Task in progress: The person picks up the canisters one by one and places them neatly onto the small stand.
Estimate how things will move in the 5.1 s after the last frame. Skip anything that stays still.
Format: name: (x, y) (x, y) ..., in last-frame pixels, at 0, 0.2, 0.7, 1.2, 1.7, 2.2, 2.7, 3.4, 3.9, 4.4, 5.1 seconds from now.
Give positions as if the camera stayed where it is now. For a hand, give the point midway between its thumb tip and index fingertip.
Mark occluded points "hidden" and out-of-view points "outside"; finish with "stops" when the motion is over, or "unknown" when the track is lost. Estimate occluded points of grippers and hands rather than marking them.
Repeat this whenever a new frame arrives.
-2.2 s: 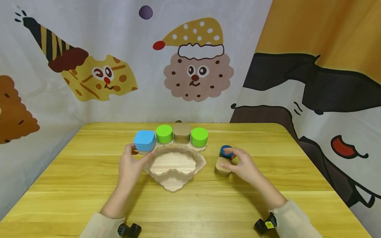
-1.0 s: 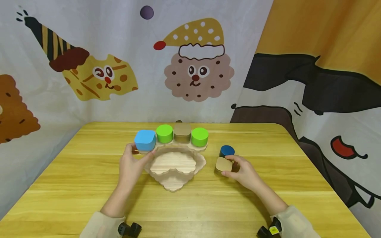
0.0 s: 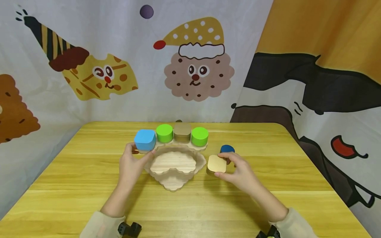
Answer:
gold square canister: (217, 165) (211, 165) (198, 163) (181, 160) (170, 160) (164, 161) stops
right hand: (217, 166) (212, 166) (198, 163) (181, 160) (170, 160) (163, 160) (161, 159) (167, 160) (187, 162) (211, 156) (230, 146)

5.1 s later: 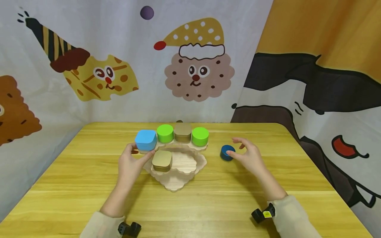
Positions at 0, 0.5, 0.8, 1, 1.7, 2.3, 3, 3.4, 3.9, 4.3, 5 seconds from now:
dark blue round canister: (227, 153) (227, 153) (228, 152) (228, 153) (228, 152) (228, 148) (227, 145) (221, 147) (203, 154) (190, 159) (186, 160)
right hand: (230, 146) (232, 149) (229, 150) (229, 150) (229, 150) (229, 146) (228, 143) (222, 145) (204, 153) (189, 158) (185, 160)

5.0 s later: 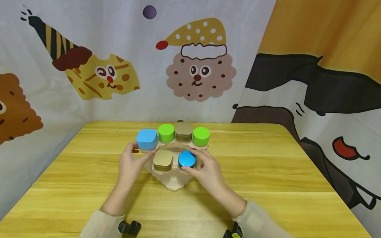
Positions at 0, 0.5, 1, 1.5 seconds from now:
right hand: (186, 160) (185, 160) (185, 159) (199, 160)

